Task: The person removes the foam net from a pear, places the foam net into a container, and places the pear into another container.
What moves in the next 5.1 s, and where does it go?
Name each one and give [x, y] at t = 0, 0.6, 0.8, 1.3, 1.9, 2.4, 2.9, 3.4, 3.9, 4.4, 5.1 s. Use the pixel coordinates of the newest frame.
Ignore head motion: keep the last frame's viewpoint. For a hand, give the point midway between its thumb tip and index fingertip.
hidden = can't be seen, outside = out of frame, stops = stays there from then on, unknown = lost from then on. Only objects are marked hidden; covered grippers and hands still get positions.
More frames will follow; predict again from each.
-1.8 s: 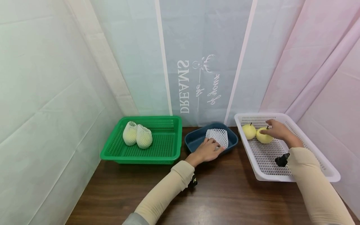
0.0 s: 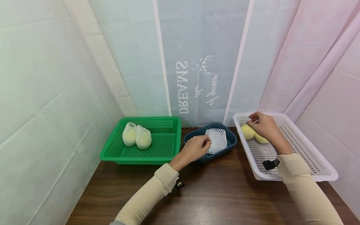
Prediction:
left hand: [214, 144] [210, 142] [210, 140] [207, 139] [200, 135] [192, 133] [184, 130] [177, 128] [171, 126] [164, 124] [158, 119]
right hand: [253, 120] [245, 122] [241, 123] [232, 126] [219, 130] [205, 134] [196, 136] [190, 135] [186, 134] [184, 134] [183, 134]

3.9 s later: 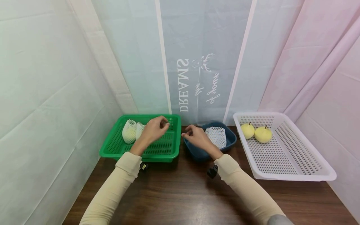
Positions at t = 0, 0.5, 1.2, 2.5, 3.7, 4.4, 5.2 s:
yellow pear: [139, 133] [139, 133] [139, 133] [139, 133] [145, 136] stops
white foam net: [139, 130] [139, 130] [139, 130] [139, 130] [147, 134] stops
left hand: [171, 124] [164, 122] [158, 117] [153, 126] [152, 134] stops
right hand: [186, 133] [184, 133] [183, 132] [180, 133] [180, 133] [180, 133] [178, 136]

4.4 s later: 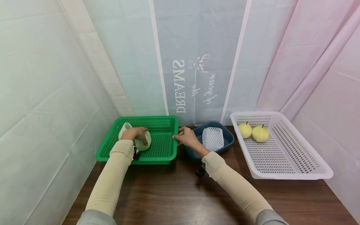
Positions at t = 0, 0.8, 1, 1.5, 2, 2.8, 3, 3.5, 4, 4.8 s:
yellow pear: [142, 142] [143, 142] [143, 142] [144, 142] [146, 141] [148, 139] [148, 138] [150, 137] [153, 136] [158, 135]
white foam net: [143, 141] [144, 141] [144, 141] [145, 141] [147, 139] [149, 137] [149, 137] [152, 135] [154, 135] [160, 133]
left hand: [150, 137] [150, 138] [151, 138] [151, 136] [152, 134] [154, 131] [155, 131] [157, 130] [159, 129] [165, 128]

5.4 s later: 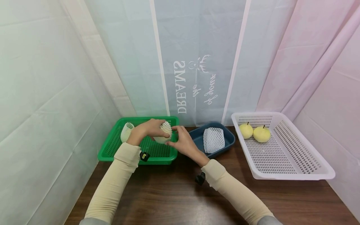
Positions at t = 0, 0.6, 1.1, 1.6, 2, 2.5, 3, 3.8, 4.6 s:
yellow pear: [163, 134] [165, 134] [168, 133] [172, 133] [174, 132] [177, 131] [180, 130] [184, 130] [190, 135]
white foam net: [164, 132] [167, 131] [169, 131] [172, 130] [175, 130] [177, 129] [180, 129] [184, 129] [190, 133]
left hand: [170, 128] [172, 128] [173, 129] [176, 127] [177, 129] [178, 129] [180, 128] [184, 130] [191, 136]
right hand: [170, 136] [171, 135] [174, 133] [179, 132] [182, 131] [186, 130] [189, 129] [193, 130] [199, 135]

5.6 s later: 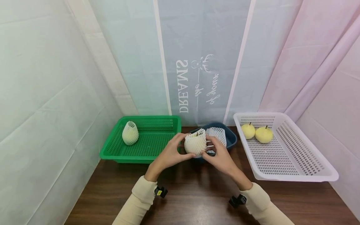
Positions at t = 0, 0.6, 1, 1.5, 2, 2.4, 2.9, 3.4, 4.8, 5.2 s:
yellow pear: [195, 144] [196, 151] [197, 154] [198, 160] [198, 165] [198, 168] [198, 171] stops
white foam net: [195, 143] [196, 149] [197, 153] [198, 158] [198, 164] [198, 168] [198, 171] [198, 172] stops
left hand: [196, 146] [198, 151] [198, 155] [200, 160] [200, 166] [199, 170] [201, 172] stops
right hand: [205, 145] [206, 150] [207, 154] [207, 160] [206, 167] [206, 170] [207, 172] [206, 173] [202, 164] [200, 170]

